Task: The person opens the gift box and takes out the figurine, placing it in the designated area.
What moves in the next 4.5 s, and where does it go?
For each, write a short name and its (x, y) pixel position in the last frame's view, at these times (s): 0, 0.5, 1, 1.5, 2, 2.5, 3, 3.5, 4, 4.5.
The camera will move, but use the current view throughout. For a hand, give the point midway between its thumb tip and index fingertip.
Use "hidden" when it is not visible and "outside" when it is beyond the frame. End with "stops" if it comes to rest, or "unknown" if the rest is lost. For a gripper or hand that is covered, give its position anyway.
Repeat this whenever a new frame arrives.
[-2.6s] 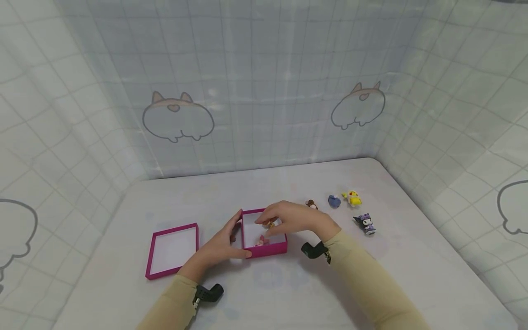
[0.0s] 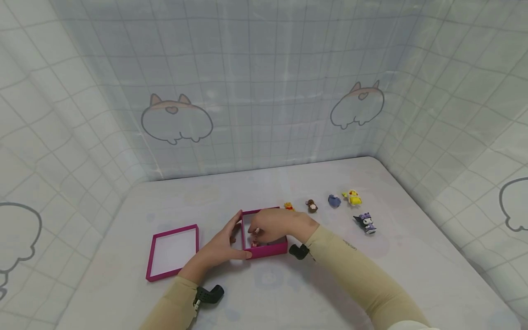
pink Piglet figurine: (255, 243) (254, 242) (254, 238) (254, 234) (261, 228) (276, 215) (299, 211) (325, 214) (336, 220) (339, 226)
right hand: (245, 241) (246, 245) (246, 244) (248, 240) (250, 229) (264, 217) (288, 212) (316, 215) (326, 222) (329, 228)

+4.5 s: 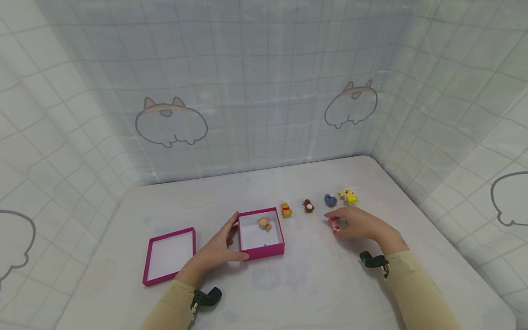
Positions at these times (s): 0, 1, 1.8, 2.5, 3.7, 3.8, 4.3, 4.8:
right hand: (325, 227) (326, 226) (327, 226) (329, 203) (288, 201) (282, 203) (256, 220) (251, 225)

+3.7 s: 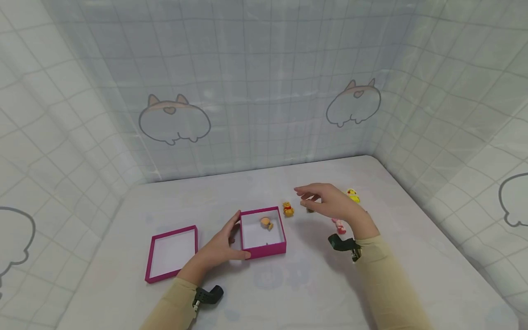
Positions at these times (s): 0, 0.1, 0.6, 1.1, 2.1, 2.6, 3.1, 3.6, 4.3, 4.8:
tan round-headed figurine: (266, 223) (266, 223) (266, 223) (266, 223) hidden hidden hidden (265, 226) (264, 215) (276, 212)
right hand: (291, 200) (285, 201) (258, 218) (253, 224) (256, 228) (260, 228) (259, 229) (257, 229) (253, 216) (267, 214)

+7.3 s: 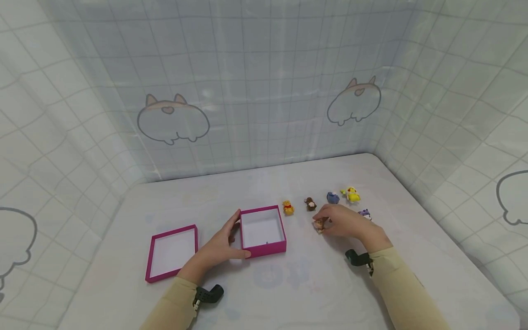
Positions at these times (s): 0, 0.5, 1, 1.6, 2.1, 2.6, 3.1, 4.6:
tiny dark and white figurine: (267, 243) (267, 243) (267, 243) (267, 243) hidden hidden hidden (258, 228)
right hand: (311, 229) (311, 229) (304, 220) (262, 228) (253, 244) (254, 250) (251, 248) (246, 234)

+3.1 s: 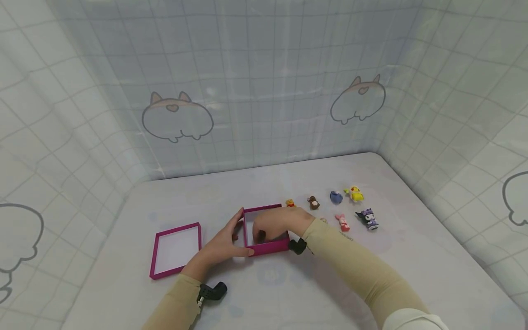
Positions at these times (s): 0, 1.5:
right hand: (253, 245) (249, 232)

